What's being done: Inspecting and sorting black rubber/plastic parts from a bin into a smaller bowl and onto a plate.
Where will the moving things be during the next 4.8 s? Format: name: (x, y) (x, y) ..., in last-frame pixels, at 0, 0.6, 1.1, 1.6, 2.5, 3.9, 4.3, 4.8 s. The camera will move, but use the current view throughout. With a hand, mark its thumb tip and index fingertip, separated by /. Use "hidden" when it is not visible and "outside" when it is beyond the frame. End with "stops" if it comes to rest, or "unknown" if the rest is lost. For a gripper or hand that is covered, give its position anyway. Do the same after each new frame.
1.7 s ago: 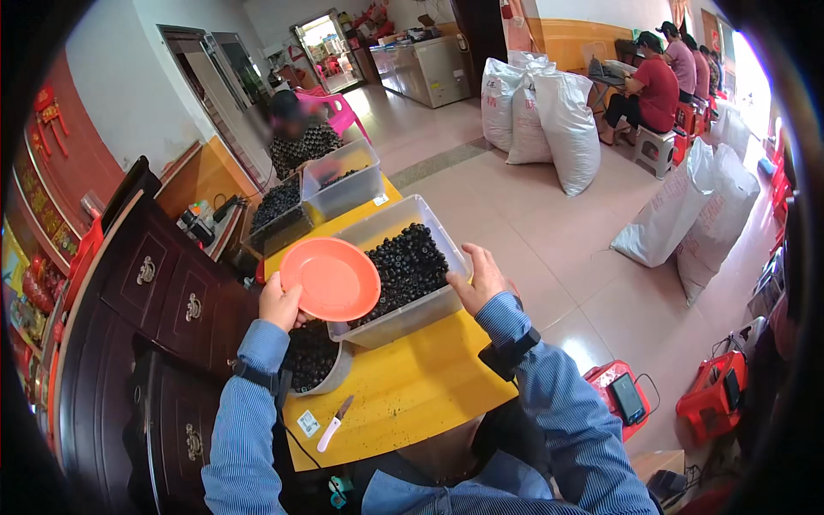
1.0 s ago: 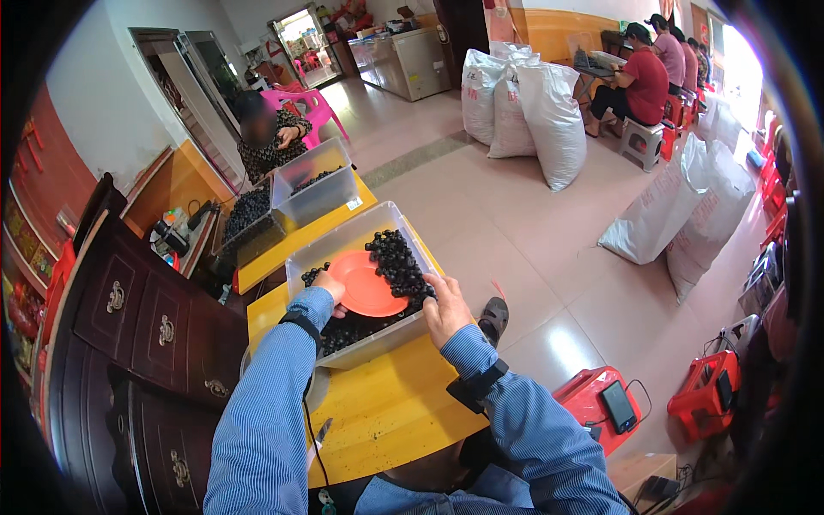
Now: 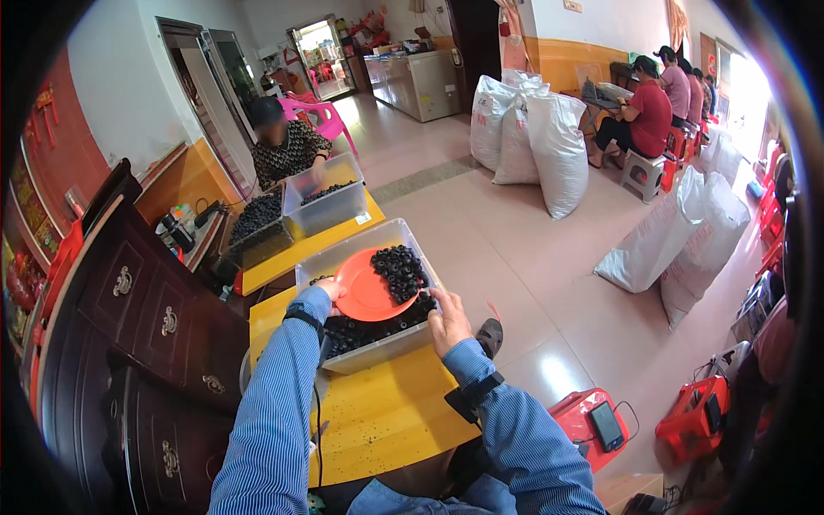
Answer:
orange plastic plate: (379, 285) (376, 277) (392, 298) (405, 419) (389, 406) stops
small knife with pale pink handle: (314, 441) (314, 441) (314, 441) (314, 441) (314, 441) (321, 456) (350, 478) (362, 487)
small black ring part: hidden hidden hidden hidden hidden hidden (397, 458) (389, 483)
left hand: (344, 290)/(346, 281) (344, 290)/(349, 280) (349, 309)/(358, 295) (366, 426)/(371, 409) (360, 436)/(363, 438) (328, 463)/(325, 460) (359, 483)/(362, 484) (365, 491)/(366, 489)
right hand: (435, 312)/(434, 290) (437, 309)/(435, 288) (449, 307)/(453, 284) (482, 374)/(467, 378) (443, 380)/(446, 385) (406, 403)/(408, 394) (403, 455)/(393, 449) (396, 477)/(386, 476)

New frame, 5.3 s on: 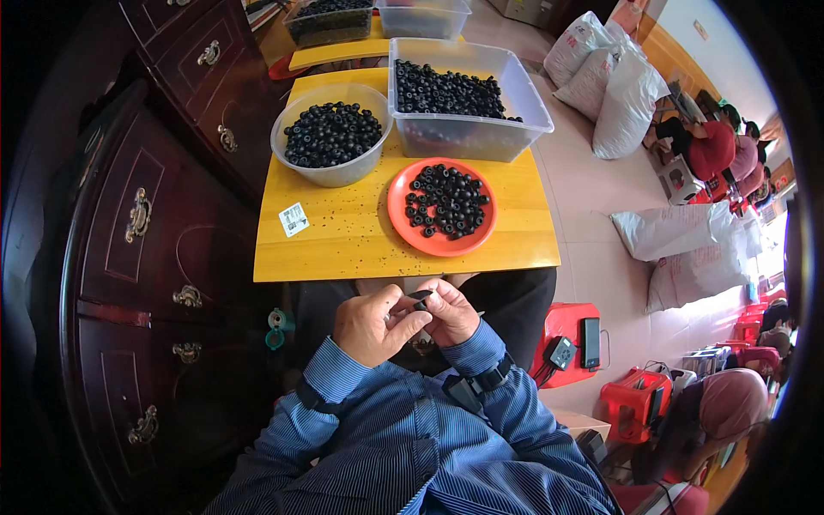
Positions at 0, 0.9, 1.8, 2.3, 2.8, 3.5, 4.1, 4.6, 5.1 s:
small knife with pale pink handle: (412, 299) (412, 304) (388, 279) (348, 318) (354, 310) (358, 311) (362, 306) stops
small black ring part: (421, 305) (422, 308) (402, 288) hidden hidden hidden hidden hidden hidden
left hand: (428, 315)/(400, 311) (423, 312)/(398, 316) (402, 295)/(392, 298) (361, 329)/(350, 333) (365, 322)/(355, 325) (367, 322)/(358, 323) stops
right hand: (432, 295)/(419, 292) (427, 293)/(417, 295) (414, 280)/(408, 285) (364, 129)/(363, 131) (436, 230)/(439, 201) (432, 219)/(449, 184) (430, 220)/(439, 191) (429, 219)/(436, 196) (427, 208)/(429, 195)

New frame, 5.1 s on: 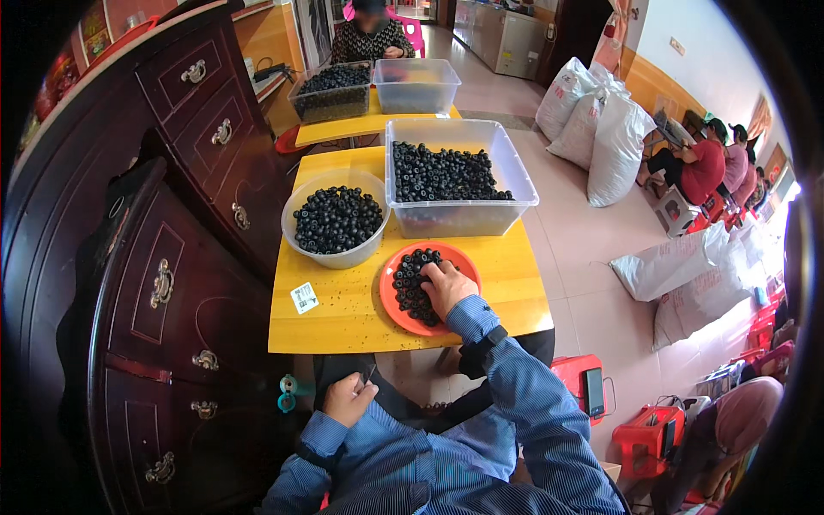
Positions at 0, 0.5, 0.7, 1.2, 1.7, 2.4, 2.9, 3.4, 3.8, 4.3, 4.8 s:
small knife with pale pink handle: (369, 376) (369, 378) (370, 377) (369, 377) (408, 344) (403, 349) (391, 356) (386, 366) (414, 367) stops
handful of black ring parts: hidden hidden (434, 277) (459, 309) (440, 337) (423, 371) (420, 384) (427, 377) (438, 382) stops
left hand: (374, 389)/(366, 388) (377, 387)/(363, 391) (376, 388)/(362, 392) (374, 388)/(363, 392) (414, 354)/(412, 330) (409, 358)/(402, 342) (418, 375)/(408, 363) (409, 368)/(408, 354) (430, 380)/(408, 366) (429, 378)/(409, 369) (430, 378)/(412, 372)
right hand: (425, 285)/(427, 273) (428, 278)/(425, 263) (435, 267)/(431, 260) (476, 285)/(458, 288) (455, 312)/(424, 308) (428, 340)/(409, 339) (417, 358)/(408, 369) (431, 360)/(418, 368) (436, 359)/(428, 364) stops

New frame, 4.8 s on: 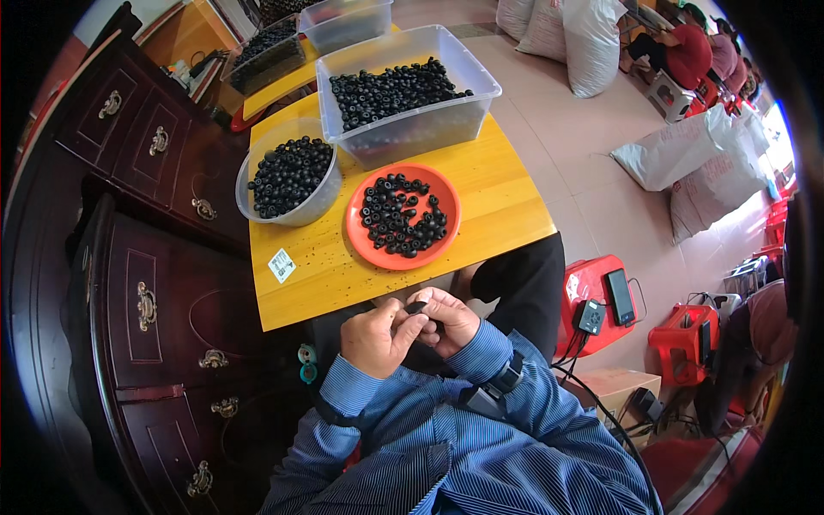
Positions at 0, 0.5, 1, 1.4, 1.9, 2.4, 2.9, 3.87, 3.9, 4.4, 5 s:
small knife with pale pink handle: (411, 310) (405, 304) (407, 304) (397, 285) (303, 227) (328, 301) (319, 300) (294, 292) (293, 291) (279, 291) (274, 320)
handful of black ring parts: (435, 326) (434, 326) (434, 322) (430, 312) (442, 290) hidden hidden hidden hidden hidden hidden
left hand: (424, 319)/(404, 316) (425, 316)/(400, 308) (424, 313)/(404, 312) (405, 294)/(394, 281) (321, 238)/(308, 225) (346, 309)/(335, 303) (340, 312)/(328, 315) (314, 306)/(300, 308) (313, 306)/(299, 308) (299, 299)/(285, 300) (300, 301)/(287, 301)
right hand: (424, 298)/(416, 302) (422, 296)/(415, 300) (423, 292)/(418, 297) (421, 284)/(416, 294) (444, 259)/(426, 266) (425, 179)/(419, 172) (479, 255)/(467, 262) (521, 311)/(511, 315) (529, 310)/(520, 314) (520, 337)/(521, 334) (550, 314)/(548, 313)

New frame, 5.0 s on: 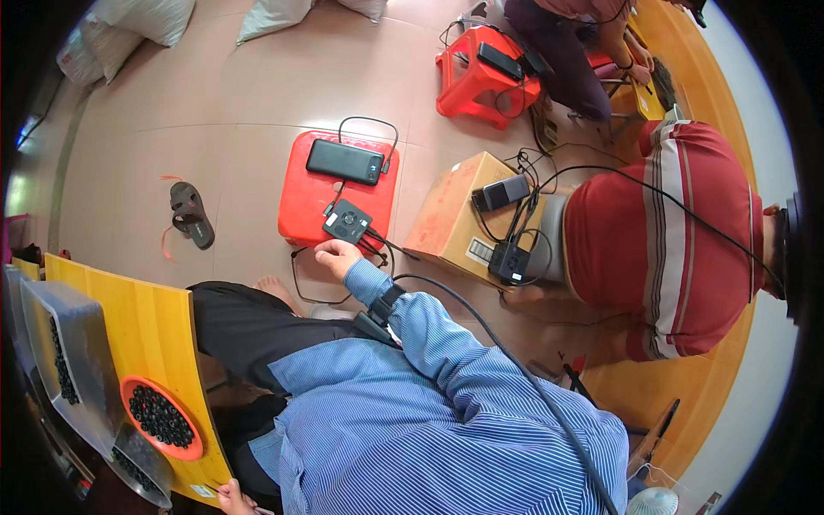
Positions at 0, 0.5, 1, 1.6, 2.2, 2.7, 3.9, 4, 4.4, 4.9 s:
small knife with pale pink handle: (245, 503) (237, 499) (251, 508) (241, 495) (247, 491) (253, 488) (249, 460) stops
left hand: (231, 478)/(231, 487) (229, 478)/(232, 486) (231, 484)/(237, 489) (254, 483)/(250, 492) (275, 483)/(268, 492) (265, 477)/(265, 488) (260, 453)/(260, 462) stops
right hand: (316, 255)/(317, 249) (340, 253)/(338, 249) (340, 316)/(347, 312) (379, 322)/(376, 317) (405, 291)/(403, 284) (341, 278)/(337, 275) (190, 410)/(174, 399) (187, 406)/(173, 395) (173, 405)/(170, 393) (146, 399)/(153, 400)

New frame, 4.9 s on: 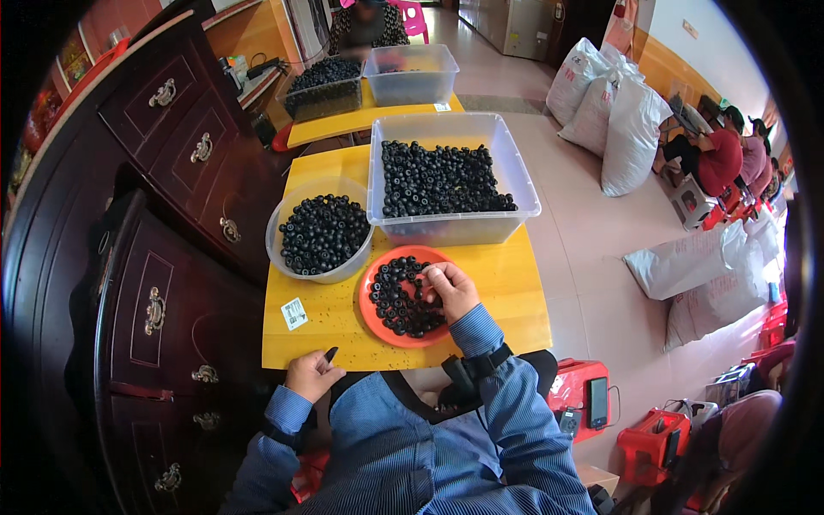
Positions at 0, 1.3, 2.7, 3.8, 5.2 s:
small knife with pale pink handle: (328, 357) (350, 363) (267, 336) (256, 332) (376, 322)
handful of black ring parts: (426, 286) (442, 300) hidden (510, 296) (409, 338)
left hand: (342, 373)/(327, 372) (359, 376)/(351, 374) (275, 336)/(269, 346) (269, 339)/(266, 343) (387, 325)/(389, 300)
right hand: (430, 269)/(423, 274) (449, 272)/(434, 279) (539, 289)/(542, 301) (519, 287)/(513, 277) (400, 307)/(388, 310)

